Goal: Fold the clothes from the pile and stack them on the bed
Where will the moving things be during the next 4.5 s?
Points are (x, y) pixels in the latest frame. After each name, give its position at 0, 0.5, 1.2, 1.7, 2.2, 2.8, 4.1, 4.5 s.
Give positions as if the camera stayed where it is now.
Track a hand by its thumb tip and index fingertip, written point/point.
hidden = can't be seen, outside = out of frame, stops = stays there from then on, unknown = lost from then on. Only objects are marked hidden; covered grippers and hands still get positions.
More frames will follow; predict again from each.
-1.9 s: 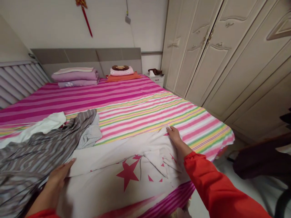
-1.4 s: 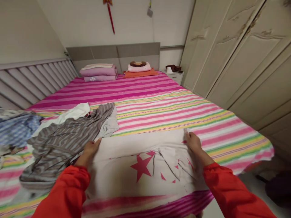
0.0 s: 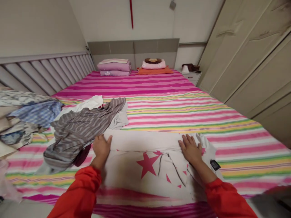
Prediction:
left hand: (111, 135)/(104, 133) (115, 135)/(111, 131) (176, 167)/(188, 167) (175, 169)/(177, 174) (168, 168)/(180, 162) (167, 166)/(170, 172) (162, 146)/(164, 139) (130, 142)/(132, 135)
right hand: (179, 140)/(181, 135) (183, 142)/(183, 136) (181, 181)/(180, 176) (194, 186)/(194, 175) (207, 182)/(211, 183) (215, 184)/(212, 185) (176, 144)/(178, 137) (172, 146)/(175, 139)

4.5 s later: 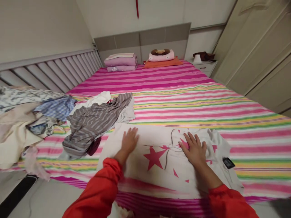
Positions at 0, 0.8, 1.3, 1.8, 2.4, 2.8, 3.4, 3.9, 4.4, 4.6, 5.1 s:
white shirt with pink stars: (159, 156) (159, 155) (156, 153) (152, 152) (154, 154) (158, 155) (142, 153) (139, 153) (138, 149) stops
left hand: (137, 136)/(139, 130) (147, 135)/(148, 129) (130, 135)/(129, 129) (149, 143)/(149, 135) (173, 150)/(173, 140) (191, 144)/(188, 139) (154, 139)/(159, 142) (154, 140)/(147, 133) (185, 149)/(188, 140) (181, 138)/(183, 130) (182, 140)/(183, 133)
right hand: (180, 141)/(183, 134) (181, 142)/(184, 134) (180, 140)/(183, 133) (210, 151)/(209, 142) (215, 159)/(222, 166) (224, 158)/(213, 147) (155, 163)/(158, 142) (162, 166)/(161, 151) (163, 169)/(161, 156) (164, 169)/(162, 153) (173, 213)/(164, 191)

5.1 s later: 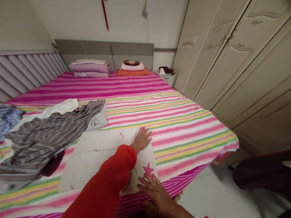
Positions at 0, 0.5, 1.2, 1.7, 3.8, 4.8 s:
white shirt with pink stars: (111, 154) (114, 158) (132, 152) (136, 149) (137, 144) (128, 149)
left hand: (151, 138)/(152, 132) (156, 192)/(161, 179) (133, 129)/(131, 132) (140, 123)/(140, 118) unknown
right hand: (144, 204)/(136, 187) (152, 153)/(154, 155) (159, 138)/(158, 132) (159, 138)/(159, 133) (161, 136)/(161, 136) (146, 134)/(144, 129)

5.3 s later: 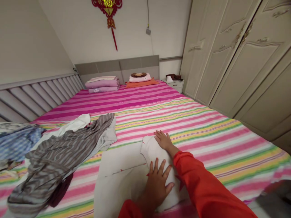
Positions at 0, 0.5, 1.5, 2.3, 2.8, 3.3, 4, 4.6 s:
white shirt with pink stars: (139, 173) (141, 167) (142, 175) (122, 183) (123, 184) (119, 181) (125, 183) (124, 183)
left hand: (170, 183)/(172, 166) (178, 151)/(178, 141) (150, 162)/(149, 153) (107, 172)/(113, 174) (104, 172)/(103, 168) unknown
right hand: (155, 135)/(154, 132) (176, 154)/(173, 146) (169, 164)/(164, 146) (114, 215)/(112, 192) outside/(121, 212) (116, 186)/(114, 173) (123, 161)/(123, 153) (123, 164)/(122, 155)

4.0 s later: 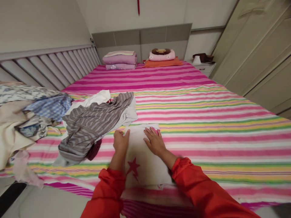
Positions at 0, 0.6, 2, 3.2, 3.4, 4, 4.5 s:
left hand: (128, 130)/(124, 133) (131, 130)/(130, 123) (140, 144)/(141, 135) (135, 158)/(131, 148) (134, 162)/(124, 153) (135, 170)/(124, 162) (134, 169)/(123, 159)
right hand: (144, 138)/(143, 131) (145, 140)/(143, 133) (151, 210)/(141, 199) (130, 162)/(123, 154) (125, 149)/(119, 144) (135, 128)/(135, 122) (155, 151)/(154, 146)

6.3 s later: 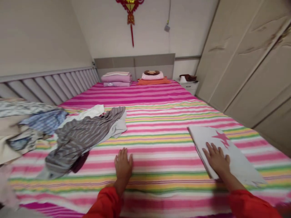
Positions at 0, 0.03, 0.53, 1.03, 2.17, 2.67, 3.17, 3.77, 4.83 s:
grey striped garment: (81, 135) (81, 135) (81, 135) (82, 134) (131, 159) (134, 159) (129, 160) (129, 161) (108, 176)
left hand: (129, 154)/(127, 149) (129, 154)/(127, 149) (107, 154)/(106, 150) (68, 151)/(66, 148) (147, 188)/(150, 172) (126, 152)/(126, 152) unknown
right hand: (205, 149)/(206, 143) (204, 149)/(205, 143) (154, 179)/(155, 165) (156, 177)/(156, 164) (157, 213)/(159, 187) (179, 207)/(177, 196) (177, 207)/(175, 198) (184, 208)/(182, 205) outside/(138, 186)

